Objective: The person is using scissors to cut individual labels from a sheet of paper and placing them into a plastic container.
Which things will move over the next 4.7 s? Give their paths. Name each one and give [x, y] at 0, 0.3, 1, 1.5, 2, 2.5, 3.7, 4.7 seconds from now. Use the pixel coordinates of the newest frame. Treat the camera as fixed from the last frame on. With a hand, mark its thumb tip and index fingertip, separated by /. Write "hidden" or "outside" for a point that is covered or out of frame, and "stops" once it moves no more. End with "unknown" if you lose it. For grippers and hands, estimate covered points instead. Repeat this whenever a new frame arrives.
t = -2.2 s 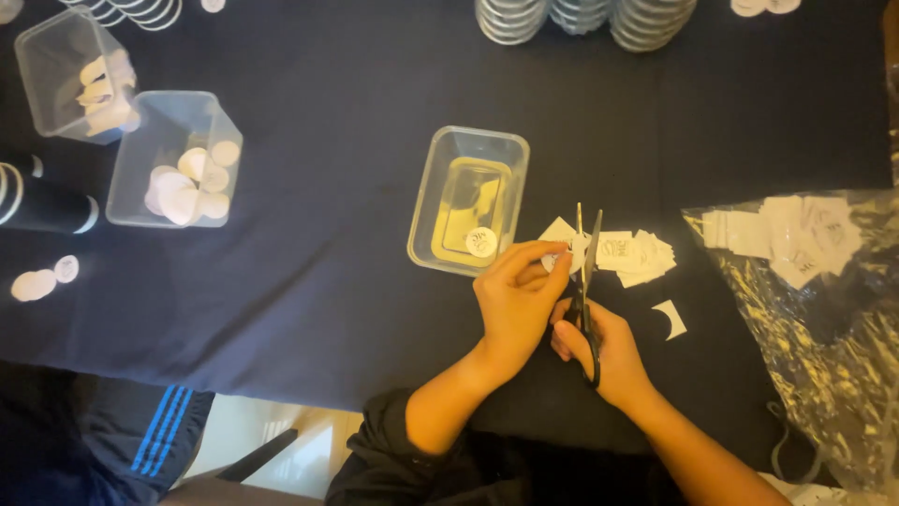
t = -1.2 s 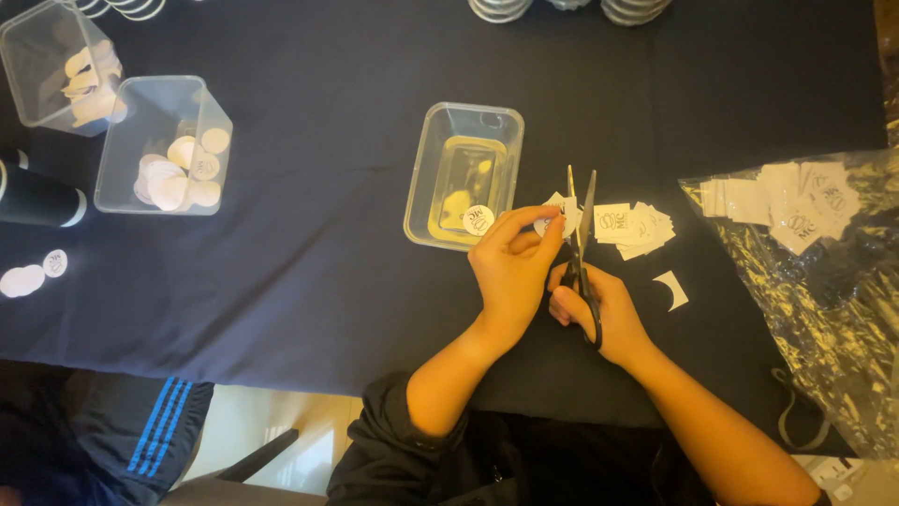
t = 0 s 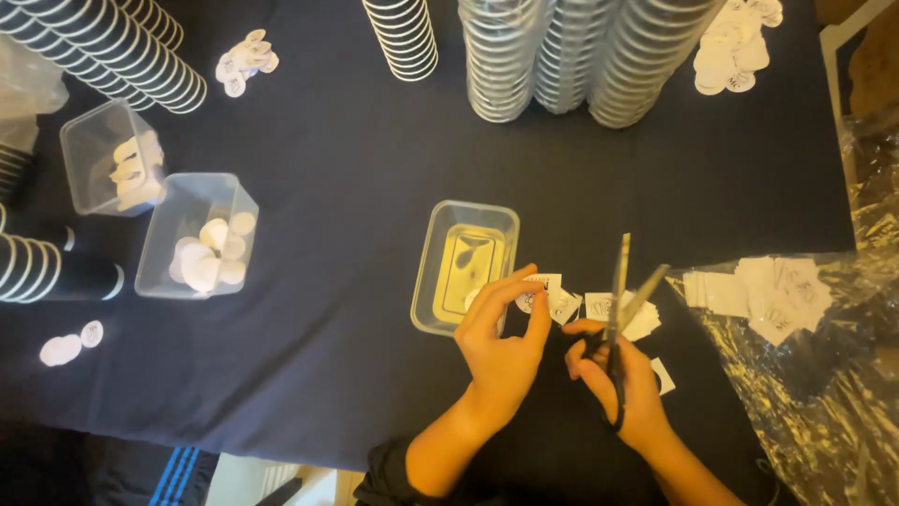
black-handled scissors: [614, 332] [611, 301] [593, 350] [585, 389] [580, 392] [580, 388] [576, 390] [569, 397]
white paper label with MC logo: [538, 292] [543, 252] [544, 308] [546, 346] stops
left hand: [537, 292]/[541, 290] [547, 253]/[548, 249] [547, 304]/[548, 305] [554, 338]/[553, 337] [550, 333]/[545, 328] [551, 333]/[546, 329] [557, 341]/[552, 328] [551, 340]/[543, 328]
right hand: [577, 363]/[565, 335] [579, 329]/[565, 302] [562, 380]/[552, 357] [559, 414]/[552, 406] [551, 417]/[544, 417] [552, 411]/[545, 411] [546, 411]/[542, 405] [543, 421]/[540, 423]

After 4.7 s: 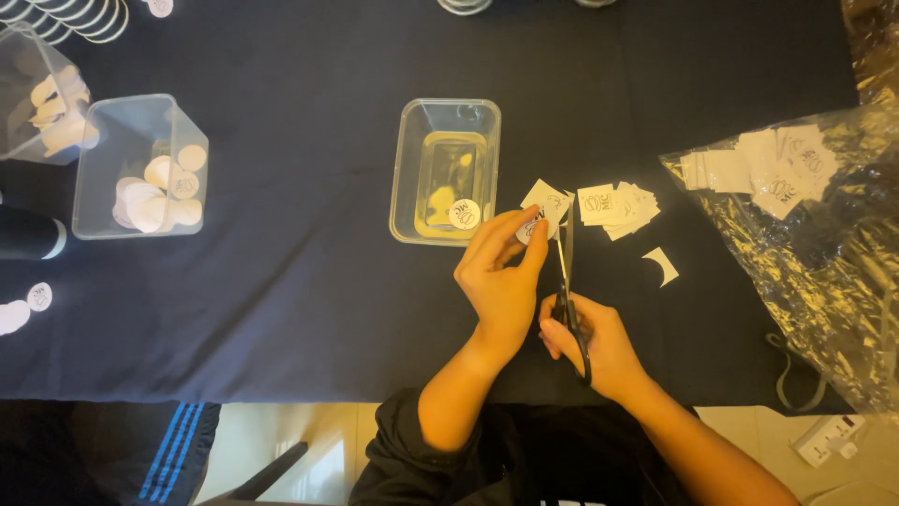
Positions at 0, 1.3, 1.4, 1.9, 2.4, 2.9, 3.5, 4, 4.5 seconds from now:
black-handled scissors: [566, 290] [574, 270] [575, 270] [582, 269] [583, 268] [588, 270] [587, 271] [591, 271] [597, 273]
white paper label with MC logo: [535, 225] [548, 230] [548, 231] [555, 234] [557, 234] [560, 236] stops
left hand: [542, 220]/[532, 206] [556, 228]/[543, 214] [556, 228]/[543, 216] [564, 233]/[550, 219] [566, 234]/[553, 220] [569, 235]/[555, 219] [570, 235]/[556, 220] [573, 238]/[560, 221] [574, 242]/[564, 222]
right hand: [540, 317]/[537, 321] [542, 297]/[542, 302] [543, 297]/[542, 302] [546, 294]/[546, 307] [547, 293]/[545, 304] [555, 297]/[555, 305] [558, 300]/[556, 300] [560, 300]/[559, 302] [568, 303]/[568, 308]

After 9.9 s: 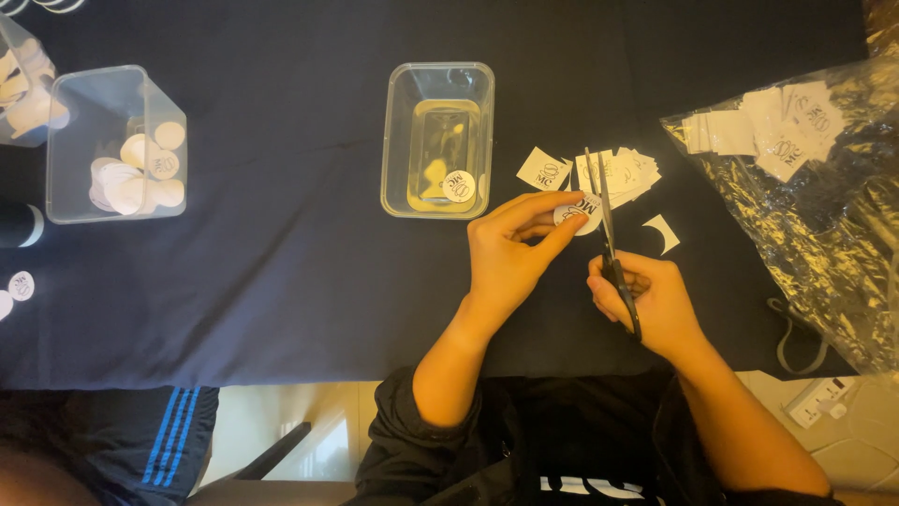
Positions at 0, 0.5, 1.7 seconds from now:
right hand: [588, 277]/[585, 285] [590, 281]/[592, 288] [601, 284]/[605, 291]

